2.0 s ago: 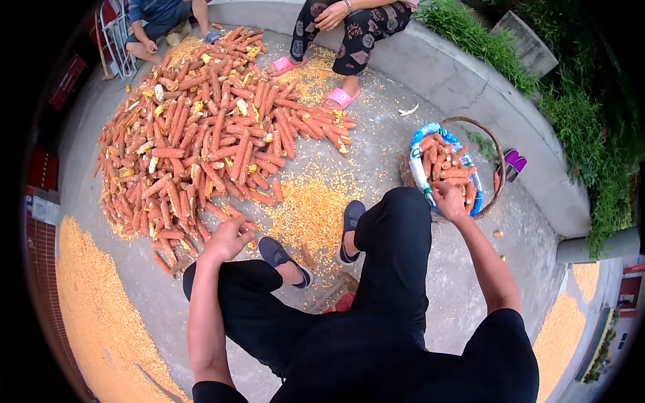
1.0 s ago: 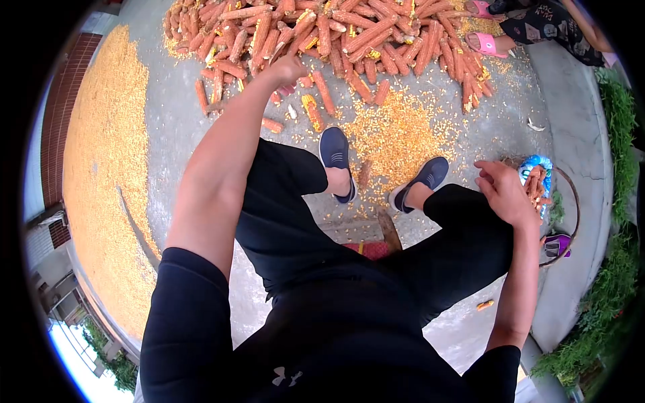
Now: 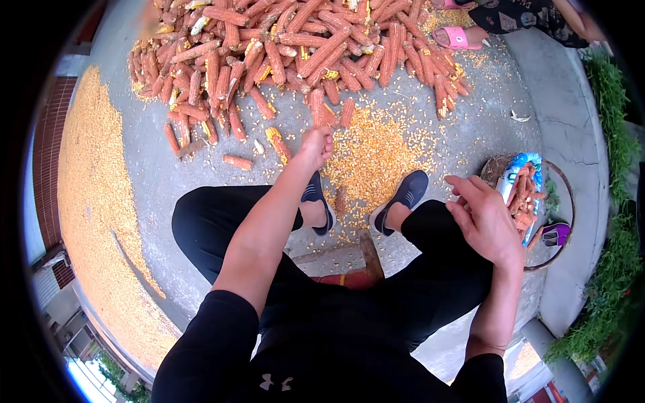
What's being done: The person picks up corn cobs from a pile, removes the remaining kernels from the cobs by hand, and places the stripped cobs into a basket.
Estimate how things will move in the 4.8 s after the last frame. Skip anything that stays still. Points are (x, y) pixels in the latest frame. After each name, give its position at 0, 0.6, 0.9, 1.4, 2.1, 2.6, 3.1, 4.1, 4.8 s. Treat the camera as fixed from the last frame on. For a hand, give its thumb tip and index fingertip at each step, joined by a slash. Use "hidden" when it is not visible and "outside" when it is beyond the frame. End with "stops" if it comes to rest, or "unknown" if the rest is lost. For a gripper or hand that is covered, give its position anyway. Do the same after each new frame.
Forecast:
red corn cob: (319, 111) (437, 235) (473, 206) (512, 239) (534, 228) (557, 194) hidden hidden hidden
pair of red corn cobs: (324, 56) (324, 56) (324, 56) (324, 56) (324, 56) (324, 56) (324, 56) (326, 53) (372, 25)
left hand: (329, 126)/(327, 133) (422, 247)/(406, 248) (403, 193)/(398, 191) (302, 138)/(303, 130) (307, 140)/(308, 128) (294, 142)/(297, 132) (297, 147)/(294, 136) (313, 76)/(302, 60) (358, 71)/(366, 49)
right hand: (455, 205)/(453, 181) (456, 236)/(455, 207) (503, 210)/(503, 195) (520, 261)/(514, 259) (535, 245)/(540, 242) (557, 202)/(563, 202) (502, 195)/(507, 178) (458, 199)/(456, 179) (452, 203)/(454, 180)

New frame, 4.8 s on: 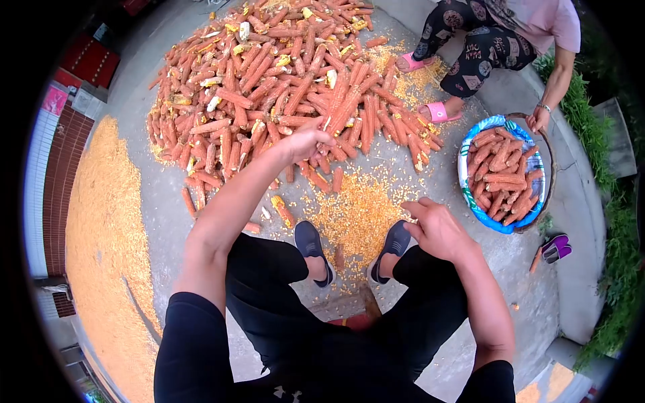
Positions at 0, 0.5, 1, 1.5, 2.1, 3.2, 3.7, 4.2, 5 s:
pair of red corn cobs: (342, 105) (379, 146) (357, 139) (355, 145) (340, 163) (333, 142) (312, 150) (367, 176) (375, 197)
left hand: (333, 143)/(339, 125) (364, 211)/(376, 177) (364, 203)/(360, 165) (348, 172)/(360, 167) (341, 154)/(350, 159) (351, 175)/(350, 142) (308, 165)/(350, 154) (361, 208)/(368, 185) (367, 232)/(353, 185)
right hand: (410, 226)/(409, 209) (399, 160)/(380, 150) (358, 182)/(355, 172) (356, 194)/(359, 181) (358, 184)/(357, 195) (349, 208)/(361, 188) (358, 187)/(358, 180) (386, 181)/(392, 161) (367, 183)/(364, 175)

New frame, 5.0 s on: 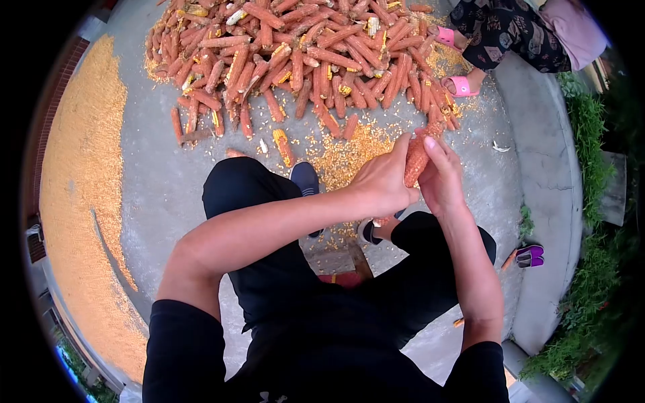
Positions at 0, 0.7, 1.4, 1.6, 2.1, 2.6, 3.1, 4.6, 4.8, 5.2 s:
pair of red corn cobs: (419, 156) (375, 125) (405, 139) (412, 143) (459, 143) (514, 157) (504, 176) (497, 175) stops
long red corn cob: hidden hidden hidden hidden hidden hidden hidden (397, 143) (386, 154) (409, 119)
left hand: (413, 190)/(404, 136) (389, 161)/(378, 108) (422, 170)/(429, 126) (420, 144)/(419, 113) (413, 142)/(415, 126) (413, 150)/(412, 132) (411, 203)/(421, 181) (401, 188)/(410, 166) (403, 185)/(412, 163) (400, 111)/(396, 80)
right hand: (428, 139)/(419, 130) (380, 137)/(366, 141) (431, 143)/(420, 137) (444, 156)/(438, 150) (492, 172)/(494, 159) (525, 163)/(528, 167) (523, 163)/(533, 173) (398, 137)/(405, 143) (385, 147)/(391, 150) (413, 111)/(405, 120)

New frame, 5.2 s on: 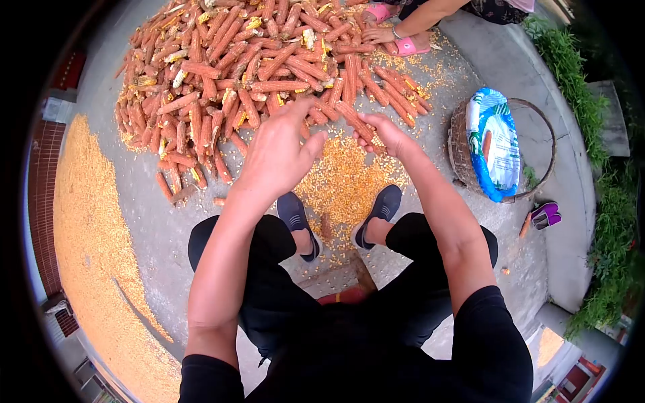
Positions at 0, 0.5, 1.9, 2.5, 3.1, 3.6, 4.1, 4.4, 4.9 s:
long red corn cob: (359, 126) (323, 128) (280, 131) (281, 126) (288, 147) (262, 135) (415, 95) (513, 127) hidden
left hand: (319, 135)/(308, 104) (314, 105)/(314, 112) (270, 86)/(264, 97) (256, 79)/(252, 92) (263, 89)/(259, 94) (205, 78)/(216, 93) (279, 86)/(289, 84) (283, 98)/(291, 97) (308, 110)/(314, 107)
right hand: (360, 116)/(355, 128) (338, 150)/(339, 119) (297, 160)/(305, 153) (300, 165)/(315, 147) (314, 147)/(323, 155) (311, 149)/(298, 162) (453, 97)/(443, 104) (535, 136)/(528, 132) (487, 148)/(488, 135)

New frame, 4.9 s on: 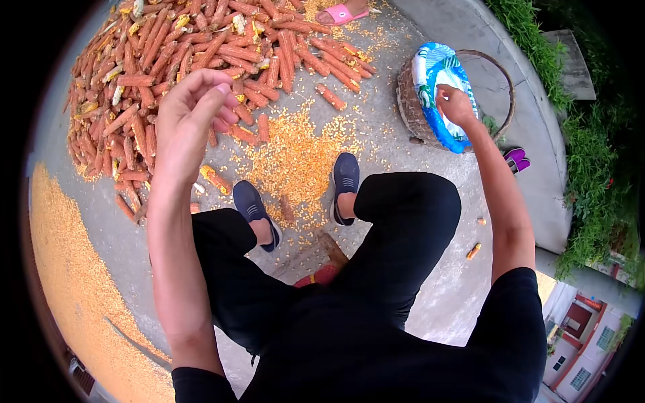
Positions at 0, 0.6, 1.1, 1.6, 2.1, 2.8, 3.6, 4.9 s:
short red corn cob: (331, 97) (328, 95) (309, 97) (254, 92) (230, 98) (253, 115) (262, 106) (246, 87)
left hand: (222, 88)/(230, 84) (233, 110)/(234, 98) (231, 123)/(225, 104) (268, 132)/(251, 116) (248, 107)/(257, 114) (262, 103)/(282, 105) (287, 123)/(285, 131) (266, 100)/(257, 65)
right hand: (438, 98)/(438, 85) (332, 103)/(338, 101) (315, 93)/(321, 86) (248, 100)/(255, 67) (253, 41)/(241, 53) (241, 65)/(248, 57) (280, 33)/(275, 60) (270, 66)/(271, 49)

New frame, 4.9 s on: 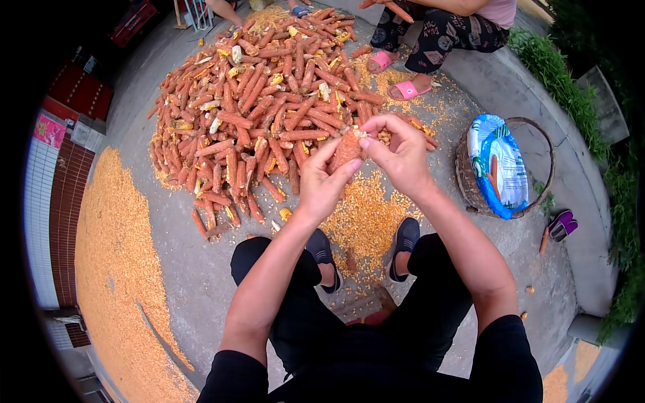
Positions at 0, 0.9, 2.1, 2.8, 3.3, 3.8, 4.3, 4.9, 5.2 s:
short red corn cob: (348, 151) (349, 153) (352, 163) (353, 180) (319, 159) (335, 169) (344, 161) (356, 146) (464, 144)
left hand: (359, 162)/(353, 137) (356, 163)/(359, 150) (364, 179)/(364, 163) (340, 165)/(368, 189) (309, 138)/(338, 152) (327, 150)/(352, 173) (345, 152)/(354, 159) (345, 148)/(341, 140) (313, 143)/(311, 134)
right hand: (364, 140)/(365, 130) (366, 141)/(365, 133) (372, 144)/(368, 146) (371, 149)/(372, 149) (363, 171)/(363, 166) (352, 152)/(345, 129) (362, 147)/(365, 137) (359, 171)/(372, 168) (463, 144)/(462, 156)

